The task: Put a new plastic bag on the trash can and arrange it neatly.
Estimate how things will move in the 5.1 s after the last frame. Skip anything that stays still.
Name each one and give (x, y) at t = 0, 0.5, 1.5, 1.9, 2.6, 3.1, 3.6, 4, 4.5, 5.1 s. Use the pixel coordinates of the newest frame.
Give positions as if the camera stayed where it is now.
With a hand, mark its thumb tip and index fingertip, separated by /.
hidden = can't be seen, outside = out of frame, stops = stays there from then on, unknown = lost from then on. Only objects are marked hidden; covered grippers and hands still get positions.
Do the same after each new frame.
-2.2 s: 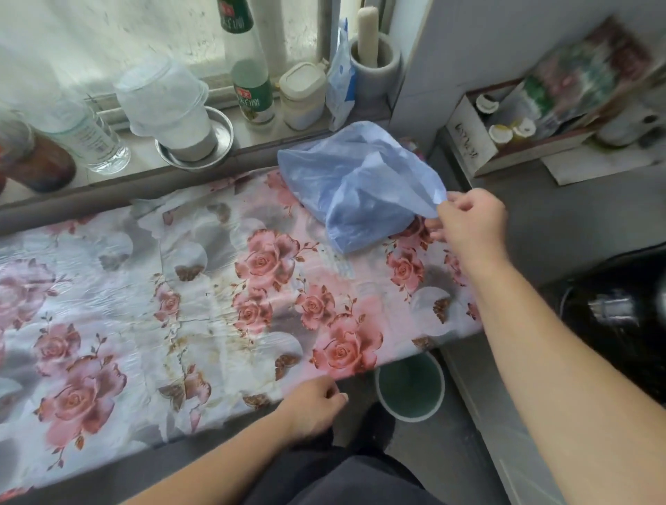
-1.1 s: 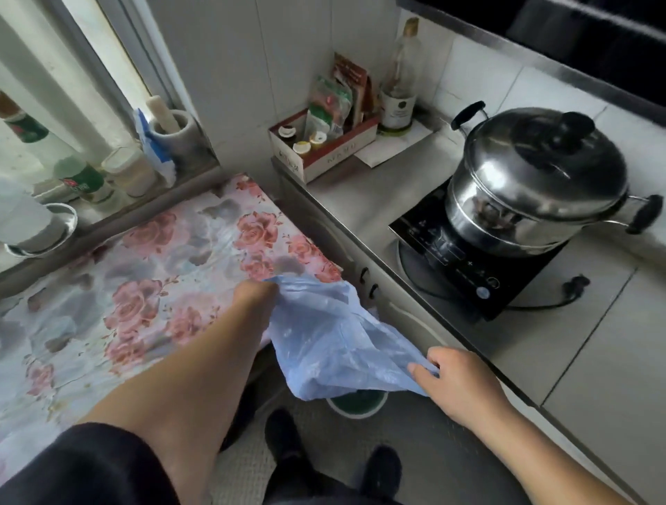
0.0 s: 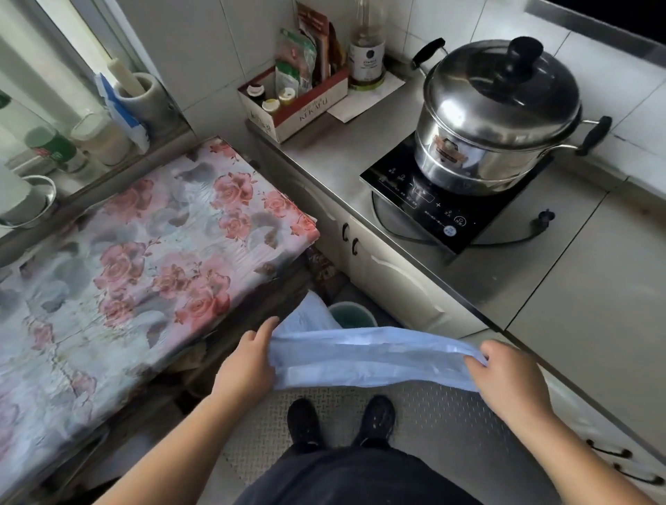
light blue plastic bag: (369, 356) (372, 377) (312, 370) (318, 369) (327, 371) (318, 384) (340, 383) (351, 356) (347, 335) (349, 328)
left hand: (271, 365)/(276, 323) (348, 427)/(337, 375) (305, 319)/(310, 321) (280, 357)/(277, 363) (287, 357)/(264, 352) (248, 370)/(251, 372) (285, 367)/(286, 376) (325, 339)/(324, 345) (319, 328)/(315, 327) (322, 317)/(315, 316)
right hand: (477, 369)/(497, 374) (412, 372)/(426, 366) (330, 358)/(337, 348) (348, 345)/(344, 337) (397, 356)/(393, 351) (369, 373)/(361, 371) (391, 375)/(393, 377) (375, 347)/(375, 348) (369, 332)/(368, 328) (376, 323)/(377, 323)

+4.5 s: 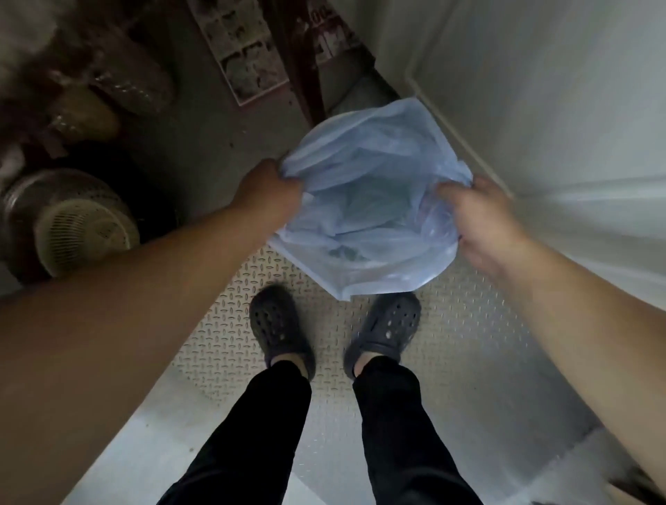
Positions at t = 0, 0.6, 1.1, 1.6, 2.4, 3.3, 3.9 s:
light blue plastic bag: (368, 200) (370, 181) (369, 191) (371, 191) (371, 201) (367, 194) (365, 190)
left hand: (294, 179)/(286, 175) (303, 149)/(287, 146) (315, 206)/(260, 203) (302, 227)/(309, 242) (318, 262)/(315, 249) (310, 164)/(305, 153) (314, 115)/(318, 123)
right hand: (431, 200)/(424, 186) (443, 172)/(443, 174) (448, 201)/(465, 216) (407, 270)/(409, 265) (403, 259)/(402, 250) (419, 156)/(420, 146) (427, 117)/(427, 137)

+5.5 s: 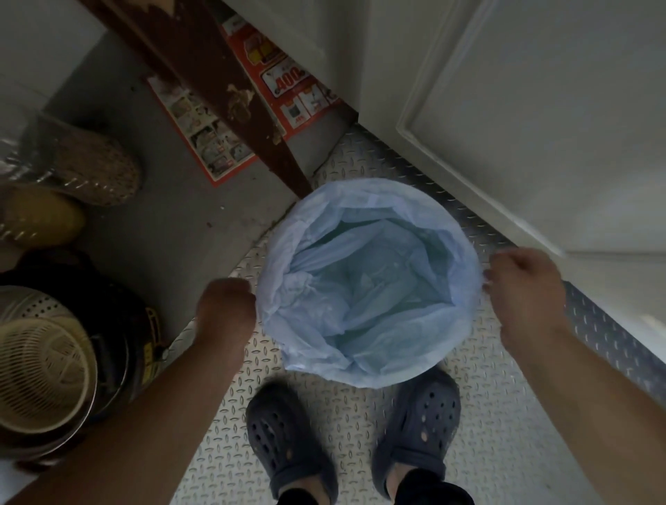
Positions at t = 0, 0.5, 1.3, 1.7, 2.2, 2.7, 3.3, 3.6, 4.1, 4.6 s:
left hand: (252, 306)/(259, 295) (349, 328)/(342, 282) (343, 293)/(337, 280) (359, 288)/(358, 290) (278, 308)/(273, 313) (273, 335)/(277, 330) (292, 315)/(310, 296) (240, 251)/(276, 261) (293, 225)/(307, 229) (268, 242)/(277, 242)
right hand: (493, 263)/(486, 267) (377, 307)/(368, 255) (355, 279)/(349, 245) (370, 293)/(367, 291) (386, 384)/(380, 419) (377, 389)/(375, 383) (390, 359)/(379, 346) (466, 298)/(444, 294) (444, 236)/(426, 241) (453, 235)/(445, 241)

